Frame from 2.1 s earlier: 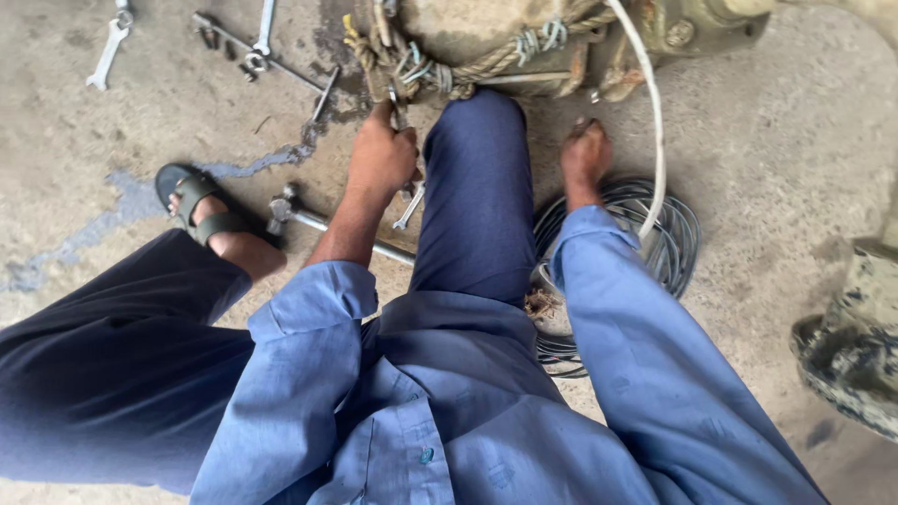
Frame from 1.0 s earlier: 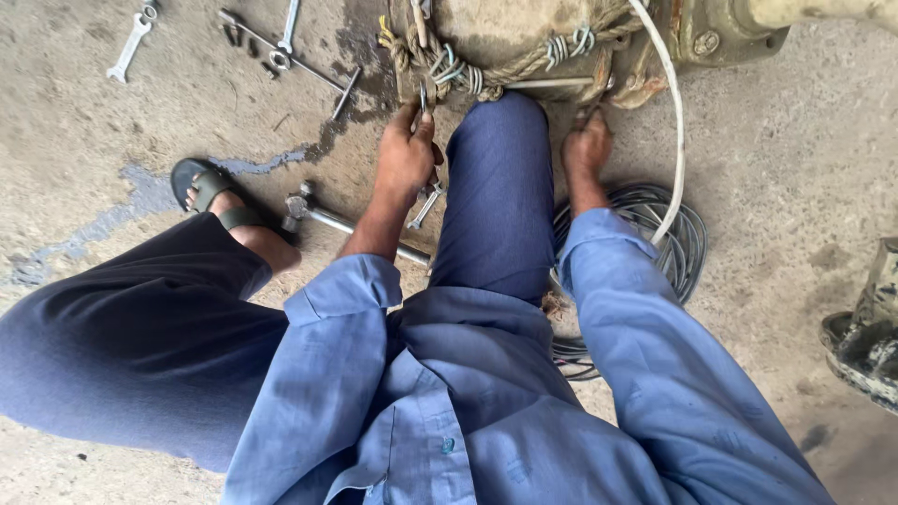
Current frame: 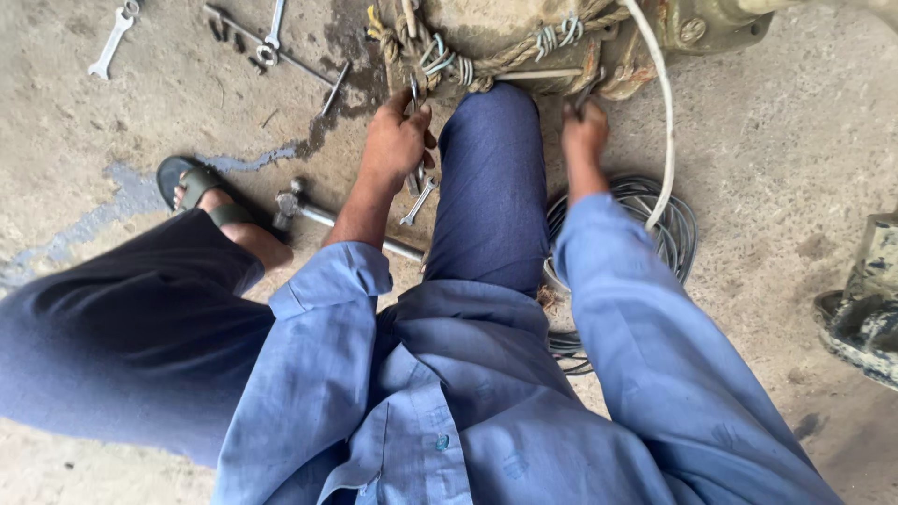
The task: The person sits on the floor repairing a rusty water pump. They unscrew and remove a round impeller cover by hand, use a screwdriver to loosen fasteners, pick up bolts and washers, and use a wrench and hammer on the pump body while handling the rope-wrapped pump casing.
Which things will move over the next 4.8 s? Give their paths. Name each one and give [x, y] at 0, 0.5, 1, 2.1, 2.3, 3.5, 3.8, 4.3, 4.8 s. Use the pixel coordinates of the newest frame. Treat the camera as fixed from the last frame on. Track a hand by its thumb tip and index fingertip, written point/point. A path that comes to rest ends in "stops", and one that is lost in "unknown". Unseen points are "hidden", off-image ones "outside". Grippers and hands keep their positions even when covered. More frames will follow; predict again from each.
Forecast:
long silver combination wrench: [585, 94] [587, 123] [592, 111] [600, 108] [582, 126] [569, 84] [572, 86] [574, 80] [579, 80]
right hand: [570, 92]/[575, 90] [618, 48]/[598, 74] [614, 47]/[602, 71] [612, 49]/[605, 65] [586, 69]/[591, 84] [551, 56]/[547, 67] [549, 59]/[547, 62] [551, 55]/[548, 65] [552, 53]/[550, 62]

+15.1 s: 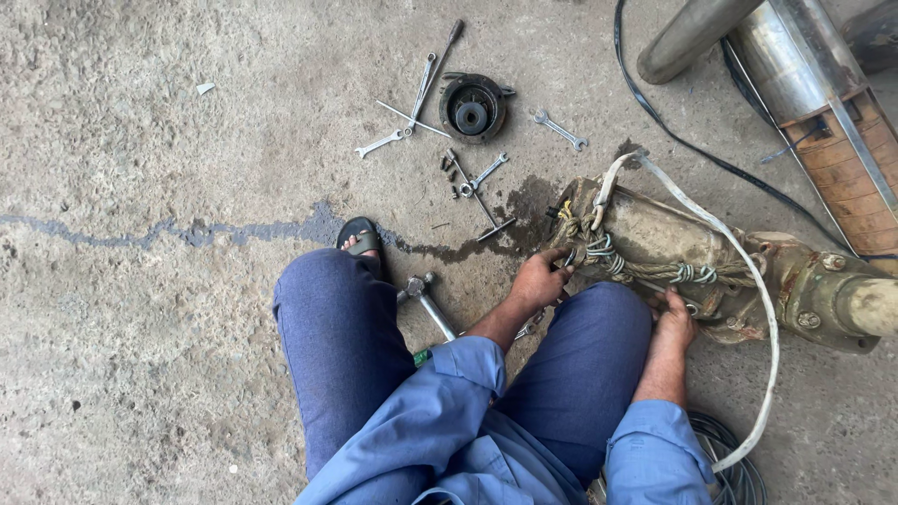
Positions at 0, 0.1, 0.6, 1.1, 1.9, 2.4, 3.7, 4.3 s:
short silver combination wrench: [567, 262] [569, 261] [565, 262] [564, 261] [561, 264] [562, 262] [556, 270] [532, 281]
left hand: [571, 270]/[566, 251] [573, 268]/[567, 250] [567, 271]/[563, 249] [566, 273]/[564, 249] [566, 272]/[566, 251] [566, 272]/[563, 249] [569, 248]/[565, 259] [544, 262]/[544, 262]
right hand: [671, 286]/[666, 287] [672, 286]/[665, 286] [671, 286]/[670, 286] [672, 286]/[667, 286] [672, 280]/[670, 286] [672, 280]/[668, 283] [674, 287]/[671, 294] [673, 296]/[672, 305]

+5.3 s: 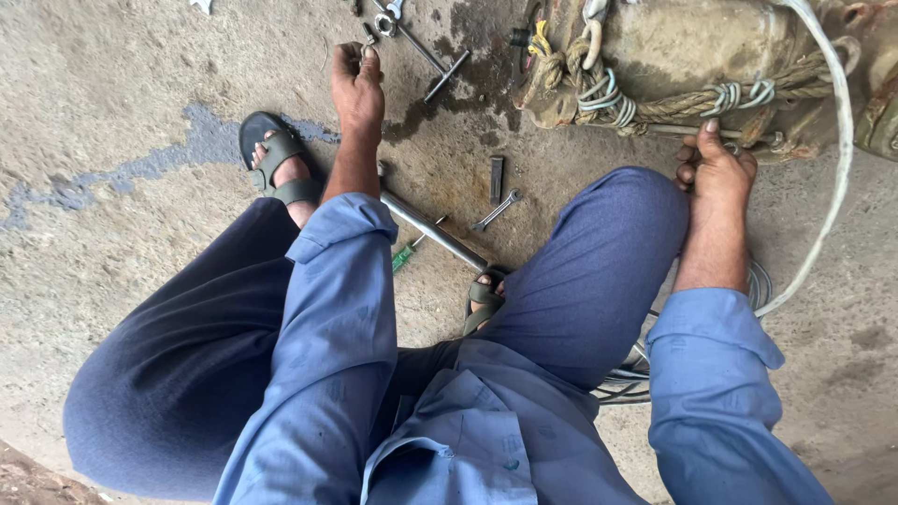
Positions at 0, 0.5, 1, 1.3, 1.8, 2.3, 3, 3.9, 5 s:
short silver combination wrench: [431, 140] [397, 141] [456, 158] [454, 145] [463, 46] [440, 55] outside outside hidden
long silver combination wrench: [727, 151] [719, 145] [659, 180] [685, 145] [735, 109] [789, 70] [629, 270] [611, 255] [830, 110]
small steel nut: [358, 50] [358, 73] stops
flat white power cable: [845, 119] [845, 119] [845, 119] [845, 119] [845, 119] [780, 69] [631, 186] [628, 190] [702, 196]
left hand: [368, 37]/[366, 44] [337, 50]/[357, 69] [421, 109]/[430, 108] [442, 112]/[462, 118] [457, 67]/[468, 69] [444, 80]/[436, 61] outside outside outside
right hand: [709, 118]/[707, 134] [698, 112]/[692, 127] [684, 105]/[675, 123] [668, 117]/[672, 123] [717, 93]/[734, 90] [745, 82]/[756, 77] [637, 215]/[633, 206] [610, 279]/[613, 249] [823, 167]/[868, 117]

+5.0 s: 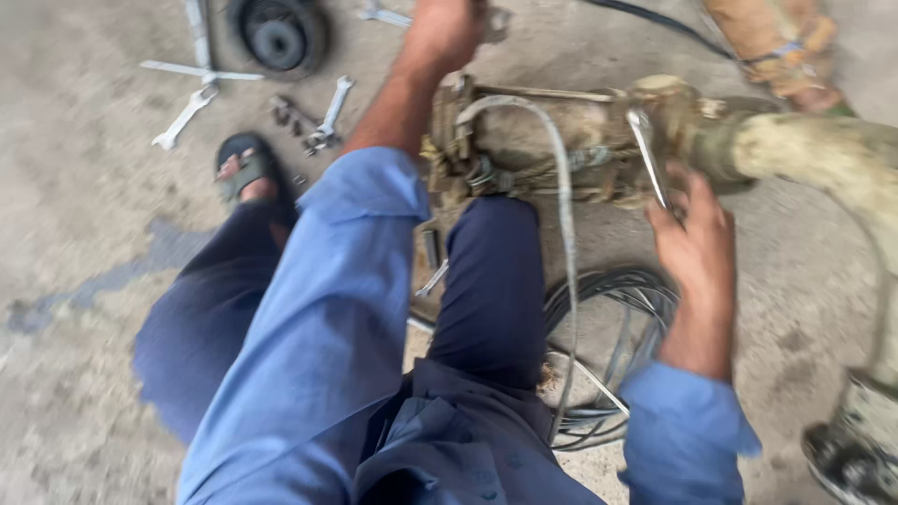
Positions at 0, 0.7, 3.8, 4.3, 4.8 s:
long silver combination wrench: [651, 166] [738, 25] [675, 85] [674, 88] [659, 143]
left hand: [487, 2]/[478, 2] outside [470, 15]/[460, 25] unknown
right hand: [660, 205]/[677, 168] [761, 27]/[795, 9] [688, 86]/[714, 64] [686, 86]/[711, 70] [668, 169]/[680, 171]

